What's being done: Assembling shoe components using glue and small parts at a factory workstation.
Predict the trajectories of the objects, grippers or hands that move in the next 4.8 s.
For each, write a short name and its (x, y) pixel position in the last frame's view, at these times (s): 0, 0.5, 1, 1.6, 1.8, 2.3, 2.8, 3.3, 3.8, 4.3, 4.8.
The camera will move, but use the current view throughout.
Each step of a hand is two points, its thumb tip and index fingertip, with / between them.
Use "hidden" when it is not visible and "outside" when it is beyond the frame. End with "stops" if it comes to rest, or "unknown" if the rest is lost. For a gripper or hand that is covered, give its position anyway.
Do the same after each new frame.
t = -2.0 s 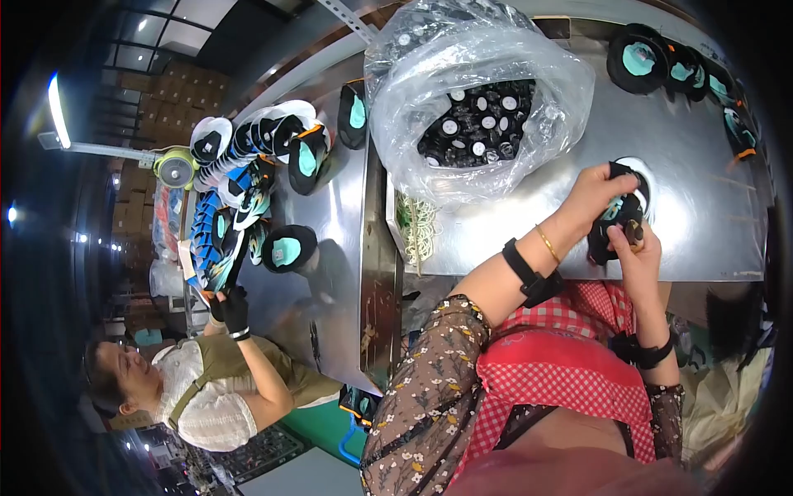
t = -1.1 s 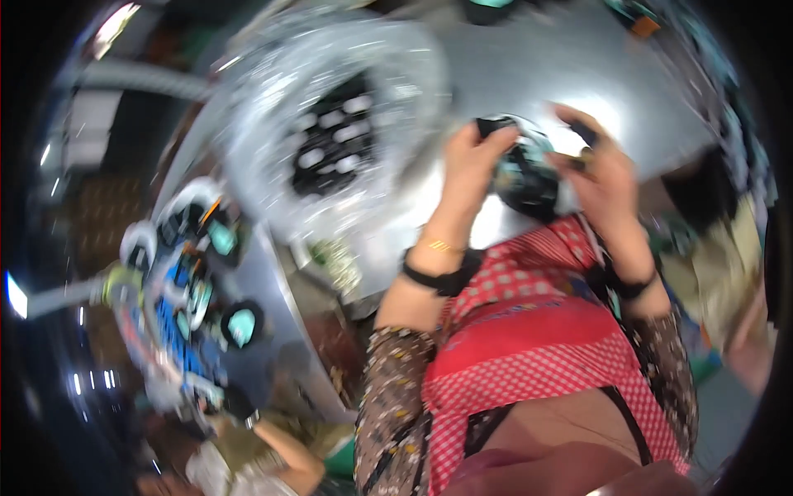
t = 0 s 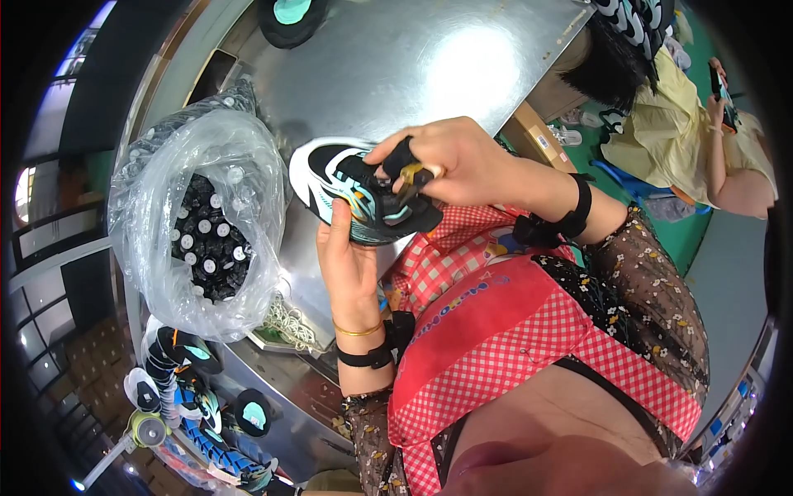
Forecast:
black, white and teal shoe upper: (359, 192) (345, 190) (200, 418) (220, 393) stops
black, white and teal shoe upper: (292, 16) (292, 16) (292, 16) (361, 147) (419, 201) (393, 175) (379, 186) (392, 183) stops
yellow and black thread snips: (415, 180) (404, 224) (358, 33) (407, 83) (456, 109) (404, 213) (392, 179) (390, 175) (379, 160) (396, 201) (396, 190)
round black lace dial: hidden hidden hidden hidden hidden hidden hidden hidden (317, 218) (324, 195) (328, 190)
left hand: (331, 198)/(346, 177) (313, 206)/(328, 182) (205, 406)/(205, 417) (338, 220)/(281, 199) (390, 233)/(387, 211) (343, 216)/(323, 216) (221, 262)/(211, 270) (235, 257)/(226, 270) (326, 228)/(308, 211) (317, 208)/(310, 184) (323, 199)/(315, 182)
right hand: (402, 190)/(400, 175) (397, 189)/(393, 175) (362, 43)/(359, 33) (387, 119)/(399, 118) (440, 135)/(435, 147) (415, 206)/(412, 202) (367, 199)/(361, 187) (367, 206)/(362, 197) (355, 192)/(356, 181) (378, 206)/(386, 191) (378, 197)/(395, 185)

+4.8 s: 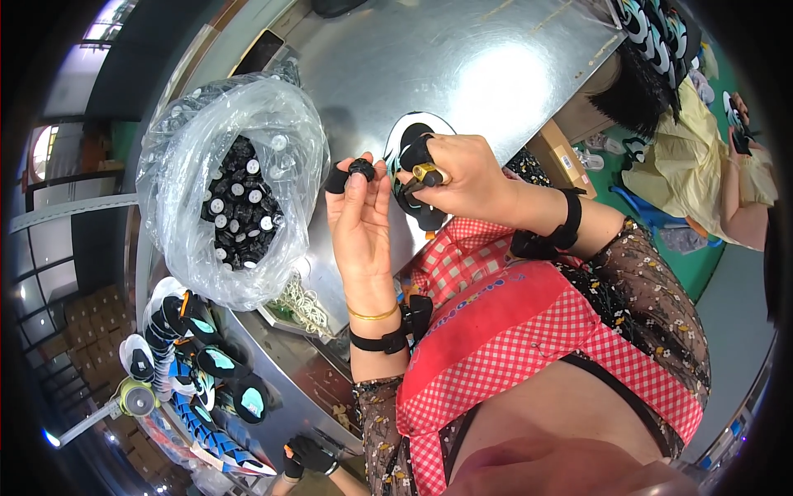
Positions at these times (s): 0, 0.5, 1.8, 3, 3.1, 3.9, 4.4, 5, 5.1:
yellow and black thread snips: (424, 176) (415, 178) hidden (459, 167) (459, 167) (442, 159) (447, 152) (419, 118) (452, 76)
round black lace dial: (361, 170) (356, 174) (390, 169) (383, 150) (383, 151) (390, 149) (406, 152) (418, 173) (423, 185)
left hand: (355, 177)/(349, 161) (354, 179)/(344, 161) (383, 179)/(350, 152) (374, 158)/(373, 131) (375, 157)/(374, 131) (393, 154)/(368, 129) (401, 160)/(376, 133) (418, 183)/(386, 152) (422, 194)/(397, 165)
right hand: (407, 182)/(424, 171) (411, 181)/(427, 171) (438, 200)/(437, 189) (438, 161)/(458, 153) (437, 163)/(461, 153) (441, 165)/(457, 152) (424, 164)/(439, 147) (409, 137)/(416, 127) (417, 103)/(424, 105)

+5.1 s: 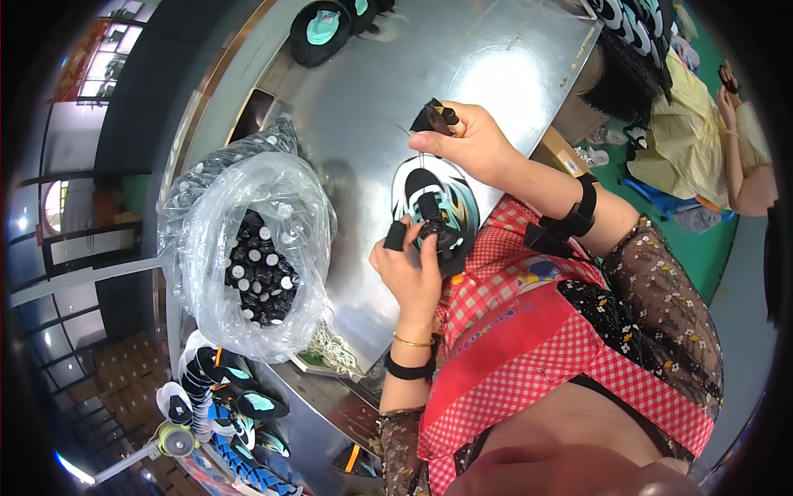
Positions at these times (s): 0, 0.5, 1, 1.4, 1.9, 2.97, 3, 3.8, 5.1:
black, white and teal shoe upper: (435, 213) (468, 238) stops
yellow and black thread snips: (441, 118) (462, 122) (458, 158) (439, 170) (440, 188) (445, 145) (441, 160) (431, 187) (440, 177)
round black lace dial: (430, 231) (441, 243) stops
left hand: (431, 236)/(403, 213) (407, 188)/(406, 190) (418, 192)/(419, 186) (401, 195)/(401, 193) (410, 195)/(406, 195) (394, 196)/(405, 195) (399, 193)/(407, 192) (412, 184)/(408, 189) (402, 191)/(402, 191)
right hand: (411, 153)/(418, 152) (431, 139)/(437, 129) (432, 182)/(433, 172) (426, 193)/(421, 182) (450, 179)/(453, 172) (433, 157)/(445, 150) (428, 175)/(442, 168) (436, 170)/(440, 163) (446, 177)/(447, 173)

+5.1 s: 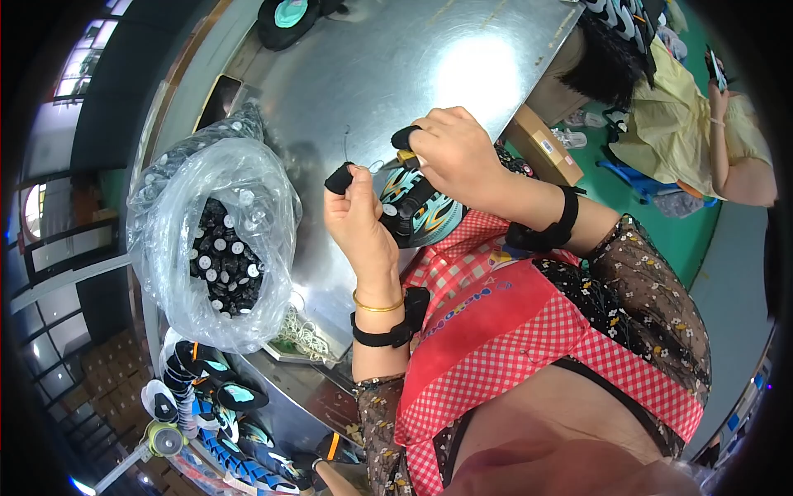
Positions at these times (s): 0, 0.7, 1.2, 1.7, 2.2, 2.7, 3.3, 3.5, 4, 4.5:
yellow and black thread snips: (405, 155) (398, 158) (405, 108) (386, 128) (381, 149) (387, 153) (422, 158) (411, 170) (407, 183) (407, 184)
left hand: (364, 171)/(364, 171) (377, 169)/(377, 167) (367, 176)/(388, 174) (358, 182)/(378, 172) (359, 175)/(373, 165) (365, 168)/(380, 165) (375, 188)/(390, 200) (381, 192)/(395, 205) (395, 198)/(398, 177) (395, 199)/(401, 197)
right hand: (411, 155)/(412, 151) (416, 146)/(410, 139) (414, 109)/(413, 102) (397, 128)/(399, 118) (393, 136)/(391, 132) (399, 148)/(400, 140) (400, 191)/(392, 173) (410, 152)/(393, 167) (406, 166)/(423, 177) (405, 166)/(418, 175)

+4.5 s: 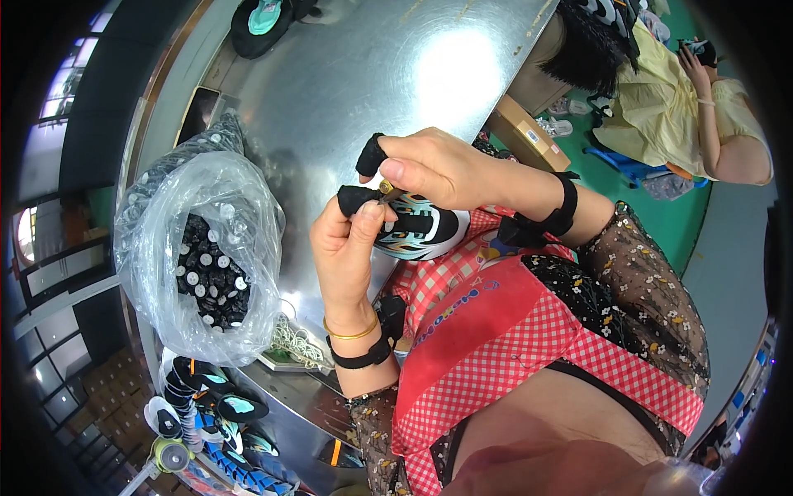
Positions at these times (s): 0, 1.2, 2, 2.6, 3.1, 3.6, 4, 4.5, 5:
black, white and teal shoe upper: (418, 224) (418, 224) (418, 224) (418, 224) (418, 224) (418, 224) (427, 216) (388, 192) (368, 203)
yellow and black thread snips: (385, 187) (395, 183) (401, 184) (401, 184) (399, 185) (397, 197) (359, 132) (387, 167) (398, 185)
round black lace dial: hidden hidden hidden hidden hidden hidden (384, 205) (350, 185) (317, 183)
left hand: (373, 203)/(380, 201) (381, 197)/(384, 197) (390, 201)/(397, 208) (391, 200)/(396, 207) (381, 199)/(387, 203) (367, 187)/(370, 178) (379, 216)/(380, 194) (357, 183)/(349, 177) (322, 181)/(323, 183)
right hand: (381, 169)/(397, 176) (391, 158)/(389, 178) (396, 157)/(387, 177) (397, 156)/(400, 177) (396, 160)/(402, 179) (384, 224)/(379, 219) (351, 179)/(365, 174) (381, 205)/(384, 200) (383, 216)/(388, 205)

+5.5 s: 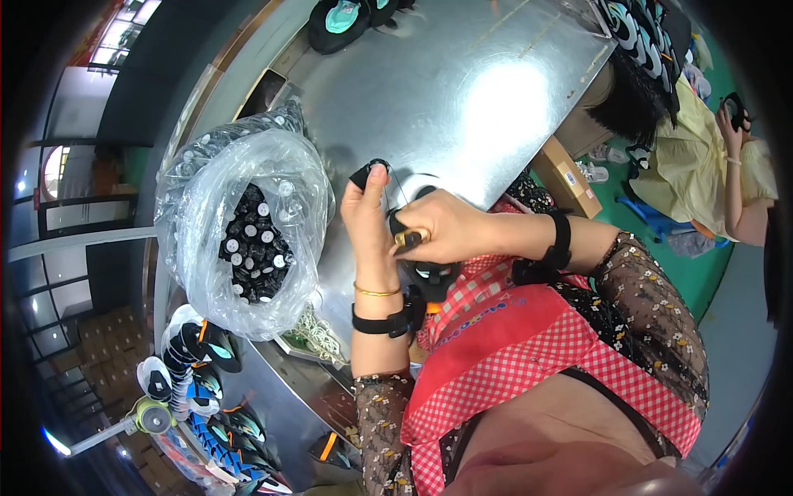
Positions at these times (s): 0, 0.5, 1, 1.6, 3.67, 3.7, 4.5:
black, white and teal shoe upper: (429, 236) (452, 232) (444, 163) (450, 187) hidden hidden hidden
black, white and teal shoe upper: (339, 21) (339, 21) (339, 21) (339, 21) outside outside (452, 158)
yellow and black thread snips: (408, 239) (424, 246) (436, 213) (482, 135) hidden hidden (507, 156)
round black lace dial: (378, 167) (360, 177) (387, 192) (451, 137) hidden hidden hidden
left hand: (376, 168)/(375, 169) (361, 178)/(362, 182) (392, 203)/(381, 195) (443, 195)/(448, 178) (392, 288)/(390, 274) (390, 288)/(388, 273) (429, 181)/(429, 180)
right hand: (400, 253)/(421, 229) (427, 248)/(432, 231) (428, 199)/(404, 194) (456, 142)/(455, 131) (376, 10)/(371, 6) (376, 3)/outside (525, 147)/(520, 141)

